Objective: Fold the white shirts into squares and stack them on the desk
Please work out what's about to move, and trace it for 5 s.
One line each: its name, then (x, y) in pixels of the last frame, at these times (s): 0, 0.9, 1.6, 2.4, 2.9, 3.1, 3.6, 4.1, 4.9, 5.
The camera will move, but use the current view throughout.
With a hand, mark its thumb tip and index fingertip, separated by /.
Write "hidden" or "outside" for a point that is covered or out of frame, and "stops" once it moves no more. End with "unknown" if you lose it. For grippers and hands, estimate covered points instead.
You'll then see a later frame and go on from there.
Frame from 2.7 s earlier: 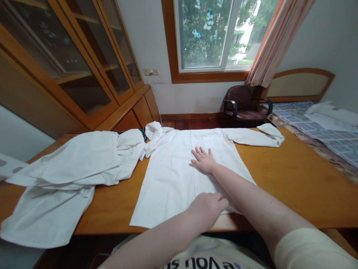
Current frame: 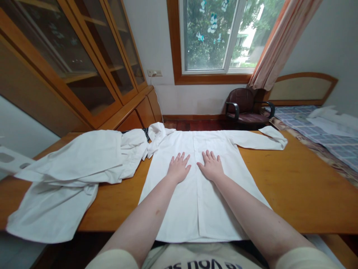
white long-sleeved collared shirt: (196, 169) (198, 180) (200, 183) (199, 185) (200, 183) (199, 183) (199, 183) (199, 184) stops
right hand: (198, 162)/(203, 152) (199, 173)/(206, 162) (200, 164)/(205, 152) (200, 166)/(205, 155) (205, 163)/(206, 157) (205, 162)/(206, 157) (205, 162)/(206, 157) (202, 165)/(206, 153) (202, 157)/(203, 156) (198, 162)/(197, 159)

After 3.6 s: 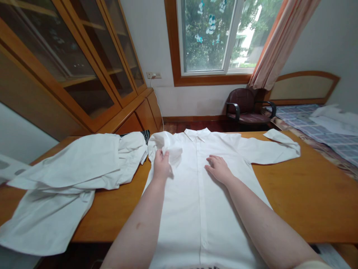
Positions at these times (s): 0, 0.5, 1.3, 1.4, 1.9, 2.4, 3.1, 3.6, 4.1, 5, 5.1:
right hand: (206, 165)/(207, 160) (203, 168)/(206, 156) (203, 161)/(204, 159) (199, 166)/(198, 163) (194, 177)/(191, 162) (199, 164)/(202, 161) (223, 147)/(226, 147) (230, 150)/(228, 146) (231, 154)/(230, 152) (216, 156)/(217, 158) (216, 156)/(218, 158)

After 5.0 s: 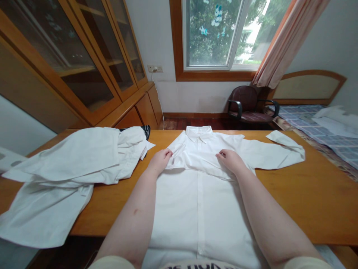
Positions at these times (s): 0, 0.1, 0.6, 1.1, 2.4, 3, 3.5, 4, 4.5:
left hand: (171, 154)/(174, 156) (171, 155)/(173, 154) (164, 151)/(163, 144) (169, 153)/(171, 151) (159, 153)/(158, 154) (171, 155)/(171, 149) (171, 143)/(176, 137) (172, 139)/(171, 138) (163, 135)/(160, 132)
right hand: (217, 154)/(218, 156) (218, 153)/(219, 156) (224, 154)/(227, 160) (224, 160)/(229, 166) (232, 159)/(238, 161) (217, 158)/(221, 159) (218, 157)/(221, 160) stops

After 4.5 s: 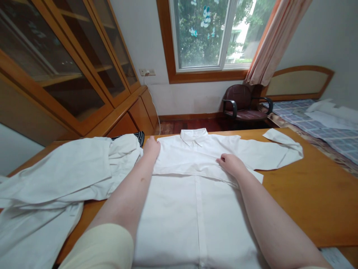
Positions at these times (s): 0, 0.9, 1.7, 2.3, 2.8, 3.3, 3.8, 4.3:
left hand: (158, 142)/(155, 139) (170, 158)/(166, 151) unknown
right hand: (218, 159)/(221, 163) (217, 162)/(220, 165) (221, 176)/(222, 175) (247, 188)/(238, 183) (241, 177)/(245, 183) (234, 171)/(239, 178) stops

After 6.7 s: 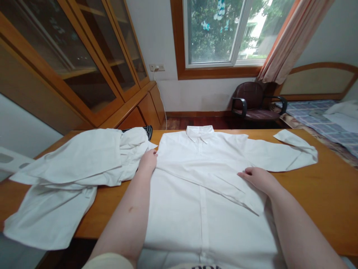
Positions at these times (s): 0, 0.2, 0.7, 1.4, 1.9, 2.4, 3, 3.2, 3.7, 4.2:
left hand: (156, 154)/(157, 153) (154, 153)/(157, 150) (173, 152)/(165, 146) (168, 140)/(162, 134) (164, 138)/(163, 133) (163, 140)/(162, 136) (170, 141)/(167, 137) (172, 141)/(166, 136) stops
right hand: (239, 173)/(245, 180) (239, 173)/(245, 180) (239, 173)/(245, 180) (239, 173)/(245, 180) (238, 173)/(245, 181) (238, 173)/(245, 180) (238, 172)/(245, 180) (239, 172)/(245, 180) (243, 185)/(246, 182) (259, 192)/(253, 184)

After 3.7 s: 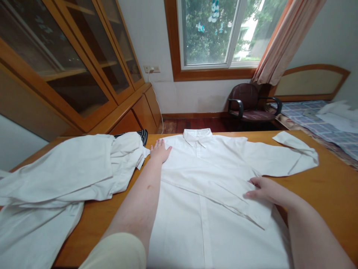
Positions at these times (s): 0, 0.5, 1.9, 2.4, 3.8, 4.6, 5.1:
right hand: (247, 194)/(249, 189) (264, 200)/(257, 191) (251, 219)/(245, 219) (232, 201)/(231, 181) (238, 206)/(241, 184) (256, 169)/(258, 166) (280, 160)/(288, 159)

